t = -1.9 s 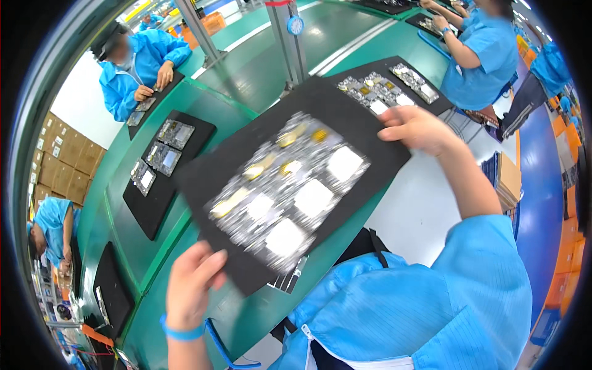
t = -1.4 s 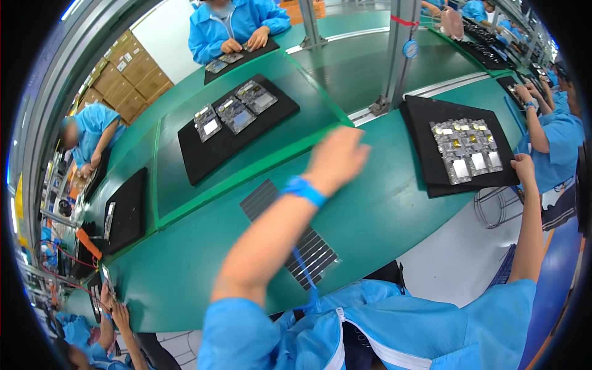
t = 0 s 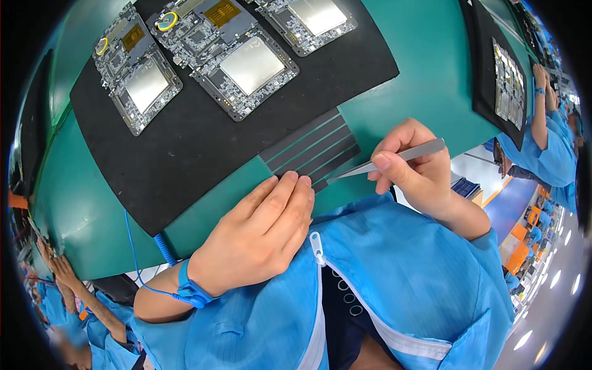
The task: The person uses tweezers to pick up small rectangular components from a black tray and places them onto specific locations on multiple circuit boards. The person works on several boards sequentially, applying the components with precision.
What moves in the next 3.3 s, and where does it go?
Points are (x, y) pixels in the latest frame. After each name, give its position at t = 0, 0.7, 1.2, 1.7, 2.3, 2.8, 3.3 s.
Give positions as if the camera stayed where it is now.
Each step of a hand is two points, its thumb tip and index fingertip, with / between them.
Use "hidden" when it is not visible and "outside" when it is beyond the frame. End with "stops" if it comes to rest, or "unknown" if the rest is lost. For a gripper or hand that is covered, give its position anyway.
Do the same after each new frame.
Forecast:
metal tweezers: (388, 160) (383, 158) outside outside outside outside outside
small black adhesive pad: (320, 186) (319, 186) (310, 15) (285, 28) (288, 28) (285, 28) (283, 27)
left hand: (299, 220)/(308, 197) (293, 217)/(303, 199) (307, 102)/(322, 60) (292, 87)/(301, 45) (297, 84)/(303, 45) (297, 71)/(298, 46) (293, 94)/(306, 48)
right hand: (379, 161)/(385, 155) (376, 163)/(376, 152) outside outside outside outside outside

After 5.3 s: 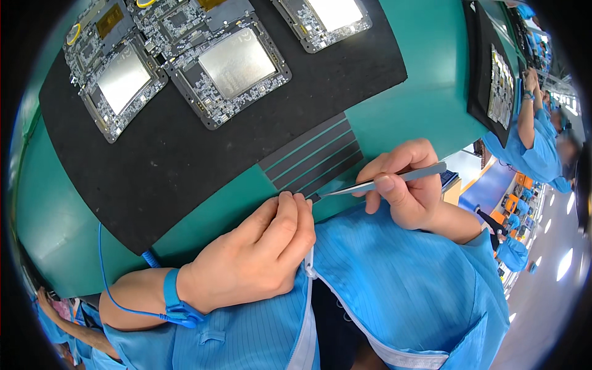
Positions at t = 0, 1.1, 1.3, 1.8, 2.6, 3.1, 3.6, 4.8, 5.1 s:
metal tweezers: (387, 180) (302, 6) (297, 3) (299, 2) (292, 36) (295, 64) (385, 182) (404, 107) outside
small black adhesive pad: (314, 198) (217, 63) (213, 63) (212, 62) (191, 63) (198, 64) (198, 64) (198, 64) hidden
small black adhesive pad: hidden hidden hidden hidden hidden hidden (299, 205) (303, 144) (108, 71)
left hand: (291, 227)/(298, 205) (253, 144)/(240, 99) (249, 144)/(236, 96) (244, 153)/(234, 98) (242, 160)/(229, 106) (239, 159)/(225, 107) (274, 247)/(281, 215) (257, 254)/(257, 211) (181, 145)/(128, 102)
right hand: (383, 185)/(387, 165) outside outside outside (286, 22)/(299, 33) (270, 63)/(270, 60) (391, 175)/(400, 154) (440, 72)/(421, 47) outside

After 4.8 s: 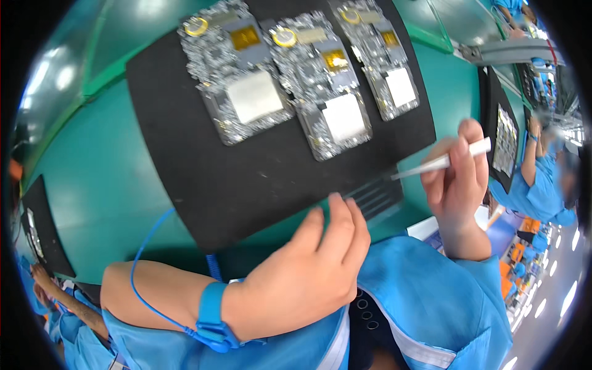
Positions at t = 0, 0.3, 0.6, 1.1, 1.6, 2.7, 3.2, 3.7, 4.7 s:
metal tweezers: (442, 161) (321, 40) (316, 54) (312, 53) (309, 54) (308, 49) (311, 60) (295, 86) (449, 87)
small black adhesive pad: (387, 179) (246, 78) (245, 93) (243, 89) (242, 90) (242, 85) (232, 87) (228, 87) hidden
left hand: (332, 260)/(342, 224) (286, 164)/(254, 113) (289, 163)/(258, 123) (287, 160)/(256, 120) (285, 161)/(258, 123) (279, 164)/(257, 125) (281, 168)/(257, 122) (283, 170)/(256, 123) (130, 146)/(124, 145)
right hand: (463, 140)/(454, 125) (325, 12)/(325, 16) (311, 31)/(316, 26) (309, 28)/(314, 25) (308, 28)/(312, 27) (305, 24)/(306, 20) (319, 39)/(324, 35) (280, 80)/(285, 86) (447, 89)/(431, 86)

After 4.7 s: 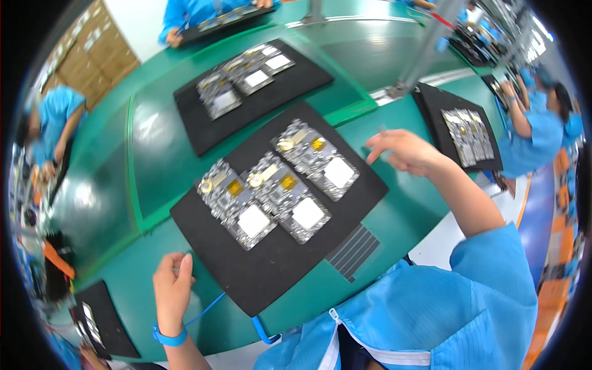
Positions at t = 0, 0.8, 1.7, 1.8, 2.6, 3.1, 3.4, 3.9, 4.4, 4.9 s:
metal tweezers: (382, 141) hidden (434, 158) (429, 173) (386, 258) (382, 257) (383, 257) (365, 111) (335, 118) (334, 121)
black foam tray with circuit boards: (278, 203) (463, 151) (464, 132) stops
stacked black foam trays with circuit boards: hidden (295, 81) (262, 94) (263, 128) (270, 192) stops
small black adhesive pad: hidden hidden hidden hidden (351, 283) (351, 283) (351, 284) (338, 128) (306, 149) (308, 154)
left hand: (190, 260)/(185, 260) (446, 155)/(427, 131) (244, 128)/(250, 118) (247, 175)/(256, 156) (347, 302)/(344, 290) (346, 301)/(343, 291) (345, 301)/(342, 291) (315, 250)/(323, 218) (337, 194)/(325, 164) (337, 197)/(325, 167)
right hand: (378, 144)/(371, 148) (504, 157)/(504, 152) (425, 152)/(424, 141) (414, 163)/(412, 152) (375, 269)/(374, 265) (373, 268)/(370, 264) (374, 268)/(372, 264) (370, 98)/(364, 108) (327, 107)/(327, 115) (325, 112)/(326, 121)

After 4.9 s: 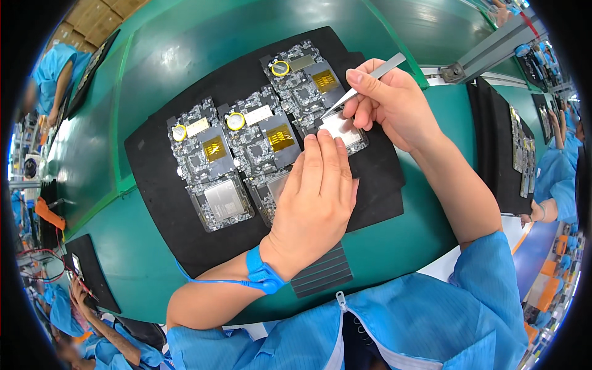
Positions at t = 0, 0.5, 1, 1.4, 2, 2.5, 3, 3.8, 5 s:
metal tweezers: (364, 84) (363, 87) (363, 86) (363, 87) (364, 88) (363, 87) (364, 88) (377, 126) (380, 151)
left hand: (345, 184)/(338, 144) (343, 185)/(336, 145) (343, 183)/(341, 143) (343, 183)/(341, 145) (342, 182)/(339, 144) (342, 183)/(338, 145) (342, 182)/(338, 146) (344, 185)/(337, 144) (325, 239)/(321, 196)

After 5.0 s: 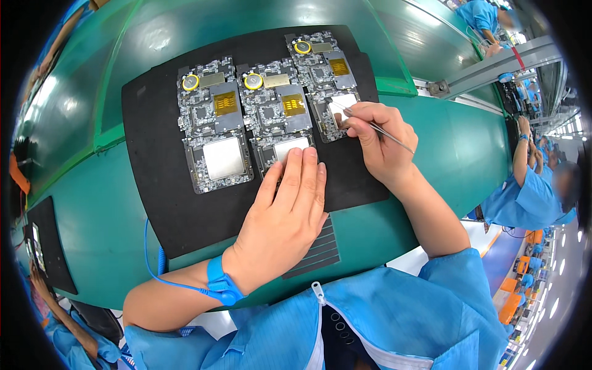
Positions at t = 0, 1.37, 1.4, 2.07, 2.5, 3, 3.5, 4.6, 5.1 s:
metal tweezers: (381, 131) (384, 258) (384, 258) (386, 253) (384, 252) (403, 203) (348, 120) (345, 135) (344, 150)
small black adhesive pad: hidden (334, 259) (334, 259) (334, 259) (335, 258) (353, 215) (292, 140) (282, 145) (278, 146)
left hand: (315, 216)/(319, 168) (304, 283)/(319, 264) (304, 283)/(319, 264) (305, 281)/(321, 262) (305, 281)/(319, 260) (303, 265)/(319, 235) (293, 214)/(298, 184) (282, 209)/(292, 181) (281, 219)/(293, 180)
right hand: (346, 120)/(355, 116) (378, 256)/(382, 253) (377, 256)/(382, 253) (378, 249)/(383, 248) (383, 249)/(385, 245) (416, 186)/(413, 191) (346, 101)/(348, 110) (338, 120)/(343, 126) (335, 143)/(345, 137)

